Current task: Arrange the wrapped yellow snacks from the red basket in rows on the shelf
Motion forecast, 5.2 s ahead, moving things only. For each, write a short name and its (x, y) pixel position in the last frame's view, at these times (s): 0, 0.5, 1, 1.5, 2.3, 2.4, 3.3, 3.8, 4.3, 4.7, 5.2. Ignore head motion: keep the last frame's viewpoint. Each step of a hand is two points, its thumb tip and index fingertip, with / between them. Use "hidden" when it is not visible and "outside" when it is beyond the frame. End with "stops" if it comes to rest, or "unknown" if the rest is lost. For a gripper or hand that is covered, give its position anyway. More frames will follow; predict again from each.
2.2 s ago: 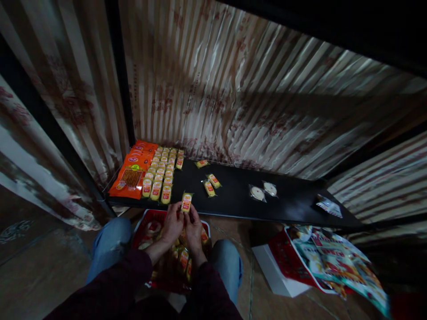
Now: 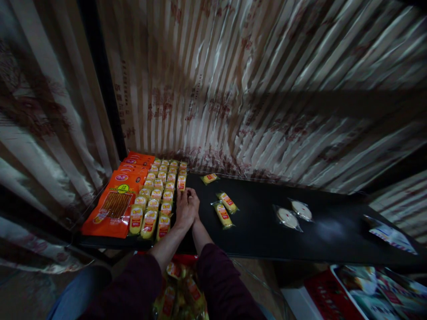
right hand: (185, 196)/(181, 191) (187, 196)/(182, 190) (186, 195)/(184, 185) (185, 192)/(183, 179) (187, 193)/(185, 179) (187, 194)/(186, 181) (188, 238)/(182, 224) (184, 292)/(180, 266) unknown

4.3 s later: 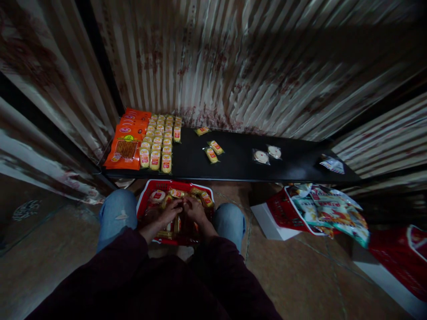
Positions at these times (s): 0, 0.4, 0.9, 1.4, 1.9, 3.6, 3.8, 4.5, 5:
wrapped yellow snack with red label: hidden (182, 203) (181, 200) (181, 200) (179, 200) (172, 199) (173, 199) (178, 198) (181, 196)
left hand: (182, 210)/(184, 201) (180, 208)/(180, 200) (180, 203)/(179, 197) (179, 201)/(177, 194) (178, 200)/(176, 198) (172, 198)/(173, 195) (173, 199)/(173, 196) (178, 198)/(180, 196) (179, 198)/(178, 195)

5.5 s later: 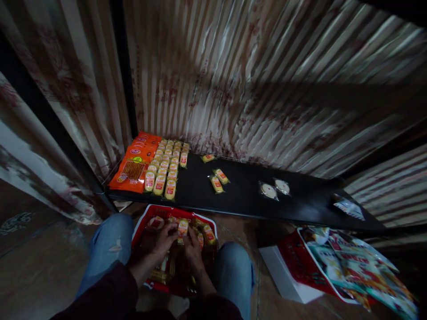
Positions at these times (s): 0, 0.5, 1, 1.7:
wrapped yellow snack with red label: (182, 230) (183, 228) (190, 207) (193, 181)
left hand: (181, 232)/(179, 227) (180, 231)/(179, 230) (187, 213)/(187, 210) (190, 192)/(191, 183)
right hand: (184, 234)/(184, 226) (184, 235)/(184, 225) (191, 217)/(191, 206) (194, 189)/(194, 182)

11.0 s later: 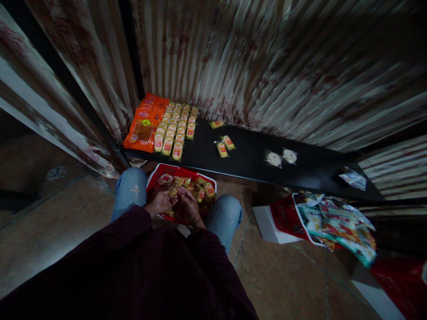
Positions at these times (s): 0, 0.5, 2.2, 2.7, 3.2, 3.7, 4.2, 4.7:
wrapped yellow snack with red label: (173, 191) (174, 186) (183, 189) (183, 189) (183, 189) (188, 182) (195, 167) (197, 158)
left hand: (171, 192)/(175, 191) (171, 190)/(177, 190) (179, 198)/(179, 192) (178, 197)/(178, 195) (177, 195)/(178, 194) (180, 188)/(183, 186) (186, 176)/(189, 172) (189, 169)/(193, 161)

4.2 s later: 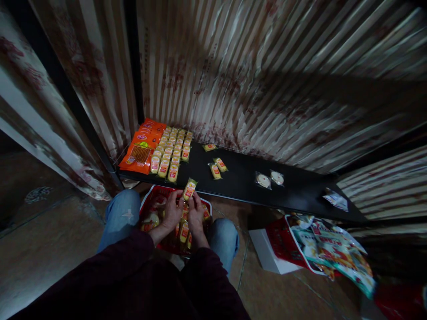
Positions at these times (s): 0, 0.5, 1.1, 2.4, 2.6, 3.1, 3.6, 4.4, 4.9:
wrapped yellow snack with red label: (189, 189) (192, 180) (190, 168) (187, 157) stops
left hand: (181, 198)/(184, 194) (184, 191)/(188, 183) (189, 178)/(191, 172) unknown
right hand: (191, 197)/(192, 190) (192, 188)/(193, 180) (191, 174)/(193, 168) (183, 168)/(183, 161) (189, 166)/(189, 160) (189, 163)/(188, 156) (185, 166)/(183, 156) (191, 165)/(189, 158) (192, 173)/(188, 166)

